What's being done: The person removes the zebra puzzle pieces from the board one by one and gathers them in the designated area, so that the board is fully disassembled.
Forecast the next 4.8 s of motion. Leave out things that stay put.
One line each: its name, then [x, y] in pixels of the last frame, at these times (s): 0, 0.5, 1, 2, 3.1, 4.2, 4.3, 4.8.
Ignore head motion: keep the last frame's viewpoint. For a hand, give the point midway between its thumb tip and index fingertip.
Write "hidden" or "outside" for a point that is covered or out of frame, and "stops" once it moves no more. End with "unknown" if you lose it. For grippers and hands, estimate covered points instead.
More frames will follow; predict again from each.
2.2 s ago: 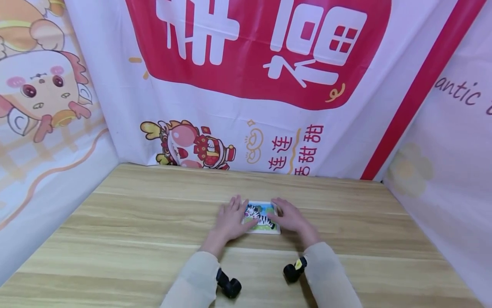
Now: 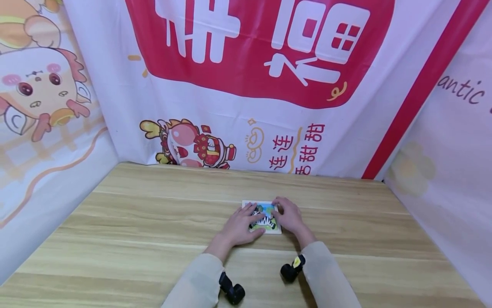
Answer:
blue and green puzzle piece: [270, 208] [270, 208] [271, 208] [269, 206] [306, 201] [329, 206] stops
right hand: [267, 207] [267, 207] [268, 205] [268, 204] [304, 200] [328, 205] stops

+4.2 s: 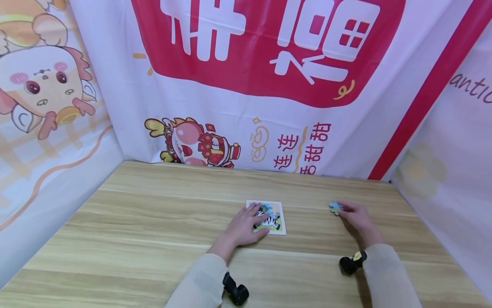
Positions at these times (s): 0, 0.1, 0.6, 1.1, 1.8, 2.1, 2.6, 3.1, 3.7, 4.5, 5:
right hand: [334, 206] [333, 206] [332, 206] [333, 204] [299, 198] [284, 199] [269, 206] [266, 208] stops

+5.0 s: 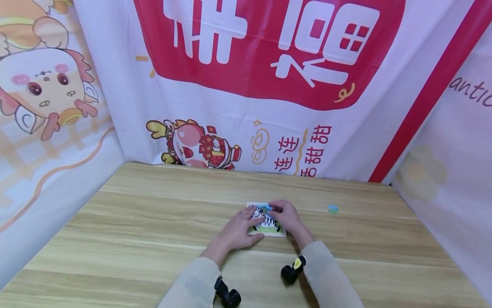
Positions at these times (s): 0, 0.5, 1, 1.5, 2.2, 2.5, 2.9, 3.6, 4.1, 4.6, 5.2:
blue puzzle piece with black mane: [265, 209] [269, 205] [286, 198] [308, 196] [321, 203] [319, 204] [318, 207] stops
right hand: [264, 207] [270, 204] [286, 198] [308, 197] [321, 202] [321, 204] [318, 206] [317, 206] [318, 205] [311, 201] [279, 200]

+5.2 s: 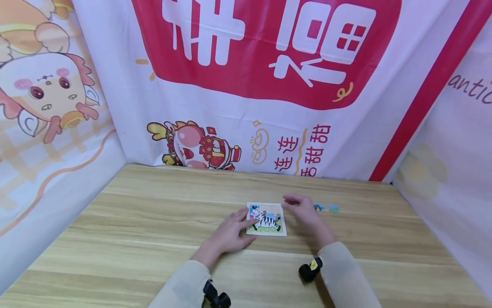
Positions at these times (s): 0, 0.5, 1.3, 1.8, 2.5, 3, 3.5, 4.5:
blue and white zebra head puzzle piece: [254, 210] [254, 210] [254, 210] [254, 209] [254, 209] [254, 207] [263, 203] [298, 198]
right hand: [279, 200] [260, 207] [254, 211] [254, 210] [253, 205] [254, 206] [262, 201] [298, 196]

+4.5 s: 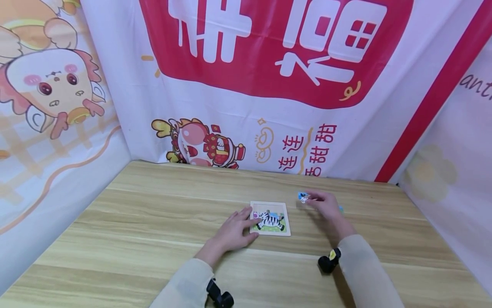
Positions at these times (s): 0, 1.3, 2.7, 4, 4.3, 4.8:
right hand: [302, 196] [304, 203] [294, 204] [277, 218] stops

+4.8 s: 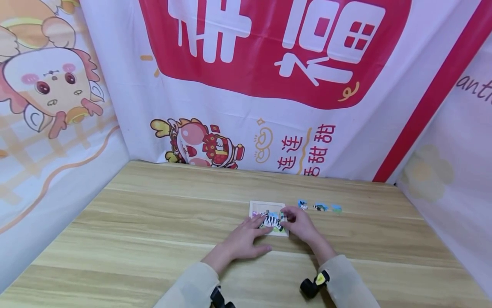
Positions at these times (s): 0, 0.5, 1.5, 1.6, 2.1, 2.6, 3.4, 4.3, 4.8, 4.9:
striped zebra tail puzzle piece: [280, 218] [280, 217] [291, 215] [294, 215] [310, 213] [335, 217] [340, 223] stops
right hand: [277, 217] [277, 215] [290, 213] [294, 213] [310, 213] [335, 217] [340, 221] stops

